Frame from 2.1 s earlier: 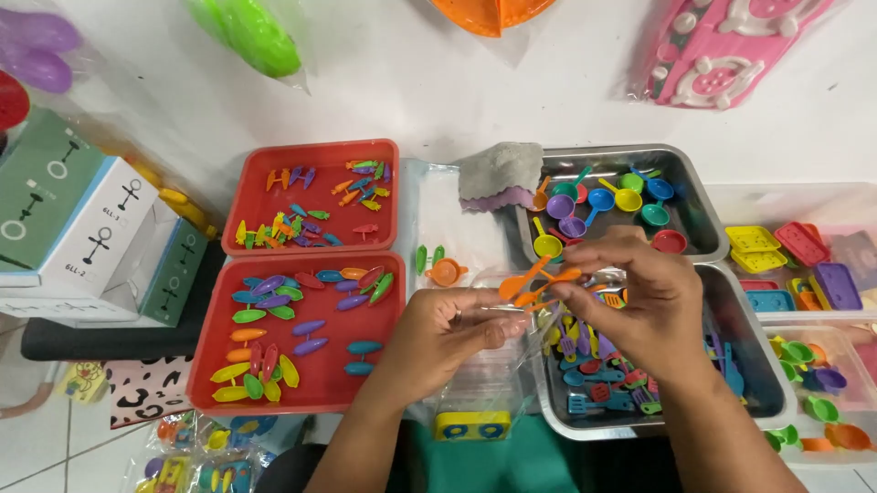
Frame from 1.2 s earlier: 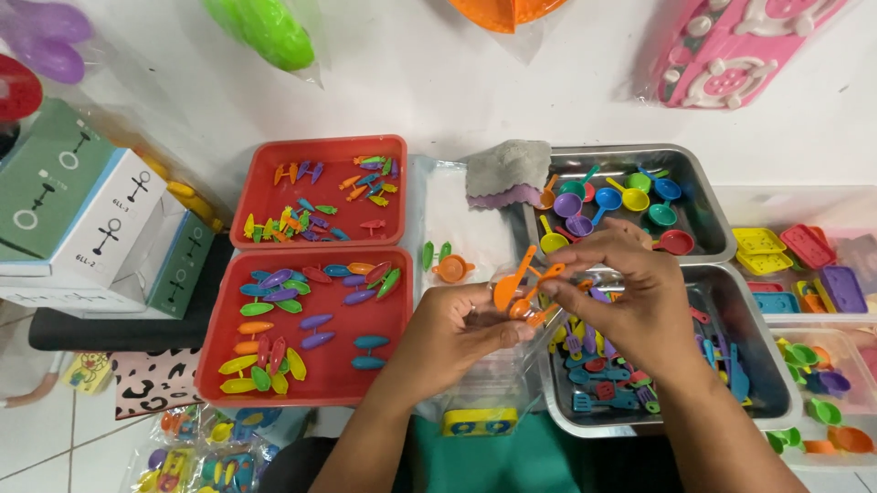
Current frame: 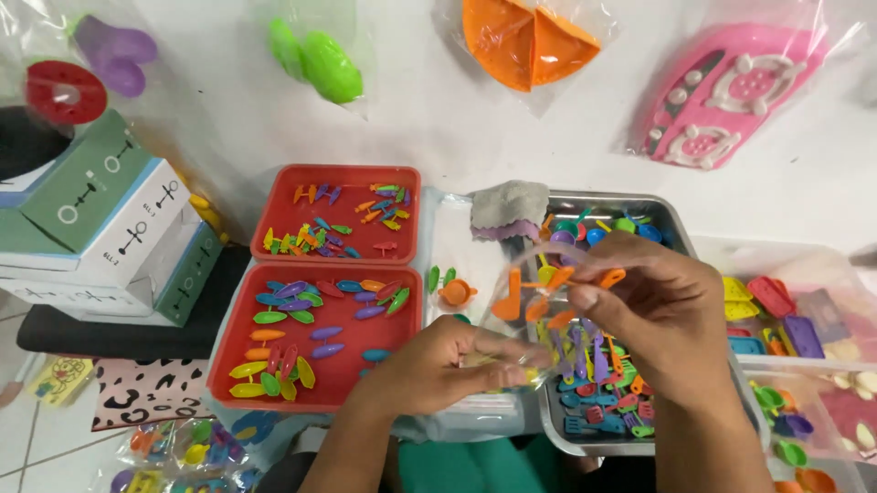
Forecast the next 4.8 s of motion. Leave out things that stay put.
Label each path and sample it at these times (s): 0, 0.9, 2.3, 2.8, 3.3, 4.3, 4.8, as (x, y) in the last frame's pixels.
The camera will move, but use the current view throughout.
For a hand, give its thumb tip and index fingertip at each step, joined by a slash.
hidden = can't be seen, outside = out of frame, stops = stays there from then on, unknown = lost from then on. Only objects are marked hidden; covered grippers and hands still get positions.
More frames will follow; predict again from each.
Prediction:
clear plastic zip bag: (537, 312) (560, 291) (584, 287) (559, 307) (554, 306) (549, 308) (549, 300)
yellow toy stove with blue burners: (504, 367) (513, 395) (533, 367) (529, 362) (525, 356) (522, 356) (519, 350)
orange toy utensil set: (545, 296) (543, 306) (550, 312) (549, 318) (538, 310) (533, 318) (531, 314)
left hand: (516, 381)/(541, 361) (520, 376)/(544, 361) (529, 394)/(533, 369) (528, 386)/(543, 341) (525, 377)/(532, 341) (520, 377)/(521, 343) (519, 370)/(524, 334)
right hand: (575, 297)/(583, 277) (575, 284)/(563, 263) (552, 320)/(552, 302) (588, 284)/(585, 266) (562, 309)/(562, 292) (573, 310)/(570, 281) (582, 299)/(581, 279)

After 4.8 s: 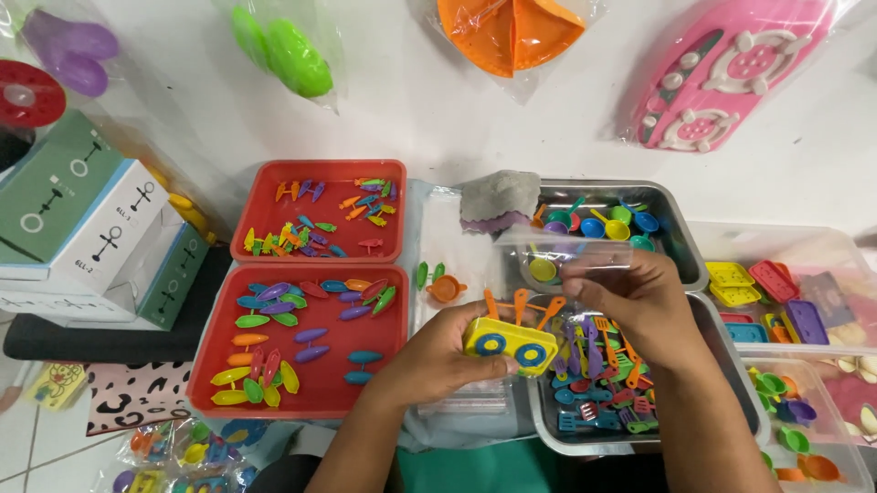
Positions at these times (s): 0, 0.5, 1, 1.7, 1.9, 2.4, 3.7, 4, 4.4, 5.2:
clear plastic zip bag: (540, 293) (541, 299) (545, 295) (542, 299) (545, 291) (548, 292) (478, 324) (458, 337) (423, 340) (450, 330)
yellow toy stove with blue burners: (510, 346) (515, 350) (516, 344) (516, 339) (516, 341) (514, 336) (485, 394) (461, 400) (428, 406) (453, 393)
orange toy utensil set: (521, 308) (520, 309) (517, 309) (513, 310) (515, 308) (511, 302) (481, 372) (459, 375) (420, 376) (444, 363)
left hand: (509, 368)/(515, 329) (512, 371)/(518, 333) (514, 367)/(528, 319) (516, 365)/(522, 323) (516, 363)/(523, 319) (512, 355)/(521, 313) (474, 311)/(473, 239) (455, 287)/(471, 259) (409, 260)/(425, 237) (430, 268)/(441, 251)
right hand: (574, 291)/(573, 270) (560, 311)/(561, 288) (561, 310)/(559, 283) (557, 318)/(557, 299) (555, 317)/(555, 300) (552, 311)/(553, 300) (498, 358)/(492, 361) (497, 336)/(505, 291) unknown

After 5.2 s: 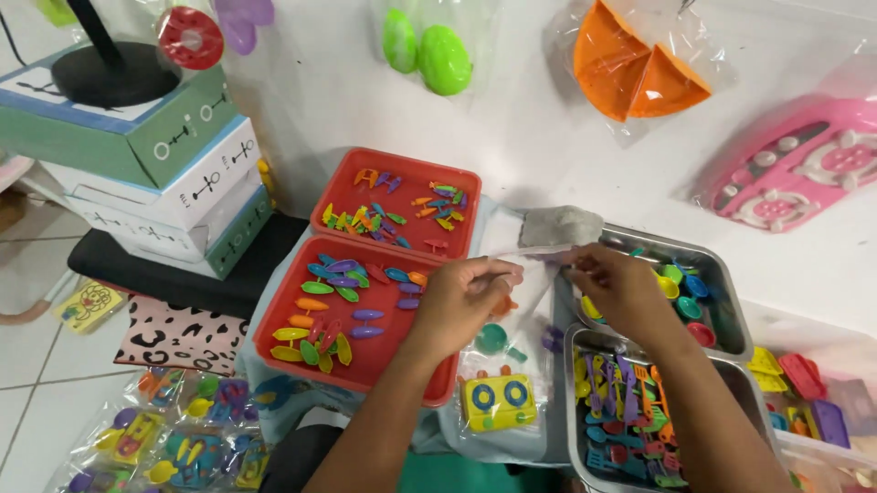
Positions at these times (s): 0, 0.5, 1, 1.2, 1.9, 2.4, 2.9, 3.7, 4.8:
clear plastic zip bag: (507, 342) (510, 339) (520, 344) (530, 353) (574, 363) (577, 362) (576, 353) (628, 322) (669, 304)
yellow toy stove with blue burners: (499, 403) (505, 397) (506, 403) (522, 401) (547, 398) (551, 399) (551, 398) (566, 400) (595, 411)
orange toy utensil set: (495, 373) (501, 366) (507, 373) (524, 371) (564, 374) (567, 376) (567, 374) hidden hidden
pair of green toy vegetables: hidden hidden (627, 268) (622, 308) (639, 325) (625, 340) (603, 337) (624, 312) (660, 291)
left hand: (507, 279)/(519, 265) (508, 275)/(522, 264) (521, 284)/(531, 273) (548, 310)/(554, 290) (591, 349)/(593, 334) (590, 357)/(593, 334) (591, 349)/(593, 328) (584, 384)/(601, 382) (595, 398)/(617, 378)
right hand: (571, 282)/(570, 269) (524, 295)/(518, 275) (640, 285)/(640, 270) (637, 319)/(633, 290) (641, 342)/(652, 314) (626, 352)/(635, 323) (613, 355)/(614, 317) (621, 353)/(625, 314) (728, 277)/(722, 259)

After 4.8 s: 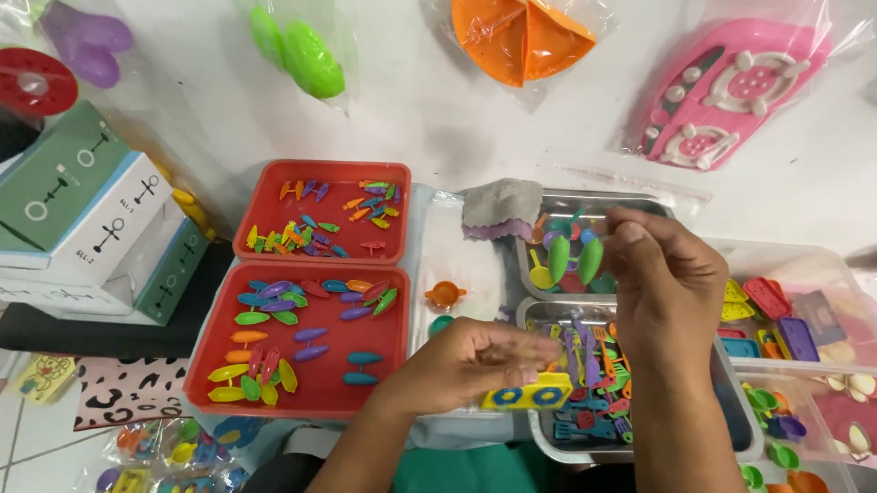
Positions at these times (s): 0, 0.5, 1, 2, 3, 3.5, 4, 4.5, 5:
clear plastic zip bag: (582, 271) (549, 269) (553, 255) (555, 276) (558, 260) (582, 264) (568, 282) (537, 278) (496, 298)
yellow toy stove with blue burners: (528, 393) (512, 378) (528, 359) (521, 356) (521, 350) (533, 352) (529, 343) (531, 324) (497, 358)
orange toy utensil set: hidden (530, 351) (532, 328) hidden hidden hidden hidden hidden hidden
pair of green toy vegetables: (574, 259) (532, 293) (537, 281) (523, 314) (527, 316) (528, 321) (524, 330) (512, 323) (477, 364)
left hand: (528, 379)/(550, 353) (517, 350)/(529, 333) (519, 361)/(531, 331) (514, 361)/(520, 336) (517, 363)/(521, 332) (503, 309)/(531, 315) (500, 301)/(526, 313) (526, 333)/(530, 314) (489, 299)/(491, 251)
right hand: (630, 234)/(623, 216) (555, 301)/(545, 282) (566, 292)/(553, 275) (546, 308)/(535, 298) (548, 301)/(541, 291) (553, 312)/(550, 299) (544, 317)/(540, 292) (544, 339)/(544, 257) (508, 355)/(500, 324)

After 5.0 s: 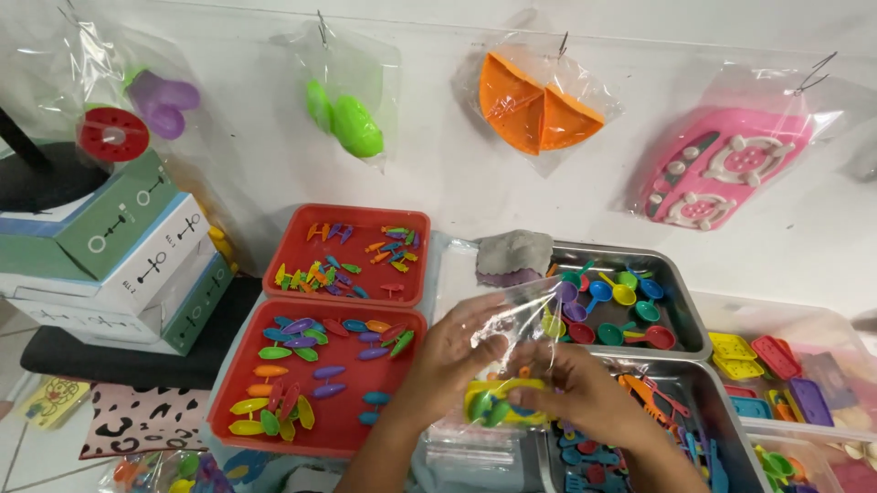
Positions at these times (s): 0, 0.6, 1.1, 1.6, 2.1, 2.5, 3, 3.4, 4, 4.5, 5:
clear plastic zip bag: (507, 345) (476, 347) (462, 353) (472, 355) (519, 347) (520, 353) (520, 355) (522, 350) (527, 352) (519, 357) (507, 360)
yellow toy stove with blue burners: (507, 403) (462, 409) (454, 410) (462, 409) (509, 394) (513, 395) (512, 397) (513, 398) (516, 400) (512, 402) (504, 405)
pair of green toy vegetables: (488, 408) (449, 415) (444, 417) (447, 417) (495, 402) (498, 403) (498, 406) (498, 406) (498, 407) (495, 408) (488, 410)
small purple toy pair: hidden hidden hidden (569, 313) (562, 318) (557, 327) (551, 330) (562, 323) (562, 323) (551, 333) (535, 339)
left hand: (501, 345)/(503, 301) (474, 324)/(488, 311) (463, 318)/(477, 306) (475, 326)/(487, 315) (522, 353)/(524, 347) (517, 353)/(525, 330) (521, 363)/(528, 344) (524, 364)/(531, 345) (524, 366)/(529, 348) (519, 356)/(526, 341) (513, 348)/(521, 334)
right hand: (517, 401)/(509, 370) (513, 378)/(514, 358) (511, 358)/(503, 352) (585, 323)/(584, 302) (586, 330)/(585, 310) (580, 329)/(573, 316) (571, 338)/(570, 321) (583, 327)/(585, 315) (582, 329)/(584, 316) (570, 341)/(567, 320) (544, 373)/(534, 312)

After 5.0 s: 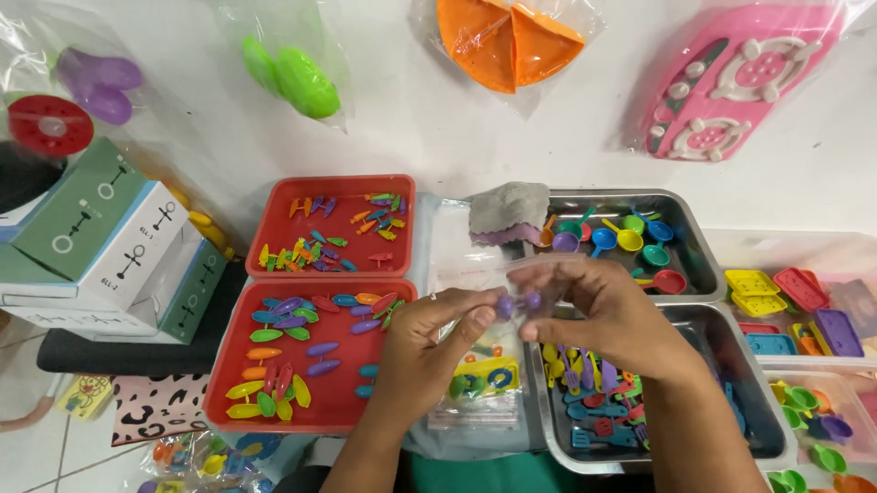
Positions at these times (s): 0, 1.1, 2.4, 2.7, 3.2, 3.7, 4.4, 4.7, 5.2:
clear plastic zip bag: (486, 329) (577, 291) (504, 221) (530, 225) (533, 211) (564, 237) (543, 203) (532, 202) (508, 210)
yellow toy stove with blue burners: (485, 378) (510, 394) (503, 338) (508, 346) (504, 337) (506, 341) (502, 331) stops
orange toy utensil set: (482, 353) (534, 374) hidden hidden hidden hidden (496, 301) stops
pair of green toy vegetables: (467, 385) (488, 396) (477, 340) (482, 344) (480, 335) (490, 339) (481, 325) (476, 322) (477, 329)
small purple toy pair: (518, 303) (591, 301) (533, 303) (532, 316) (529, 326) (530, 342) (526, 333) (524, 329) (532, 333)
left hand: (489, 317)/(500, 299) (522, 375)/(534, 339) (500, 361)/(509, 294) (505, 369)/(512, 296) (504, 358)/(510, 297) (515, 366)/(512, 299) (504, 341)/(500, 290) (502, 335)/(500, 293) (485, 316)/(490, 292)
right hand: (530, 339)/(515, 273) (616, 248)/(601, 234) (556, 301)/(545, 282) (552, 303)/(540, 293) (549, 309)/(539, 276) (540, 316)/(527, 267) (535, 312)/(529, 279) (529, 318)/(519, 285) (528, 331)/(515, 307)

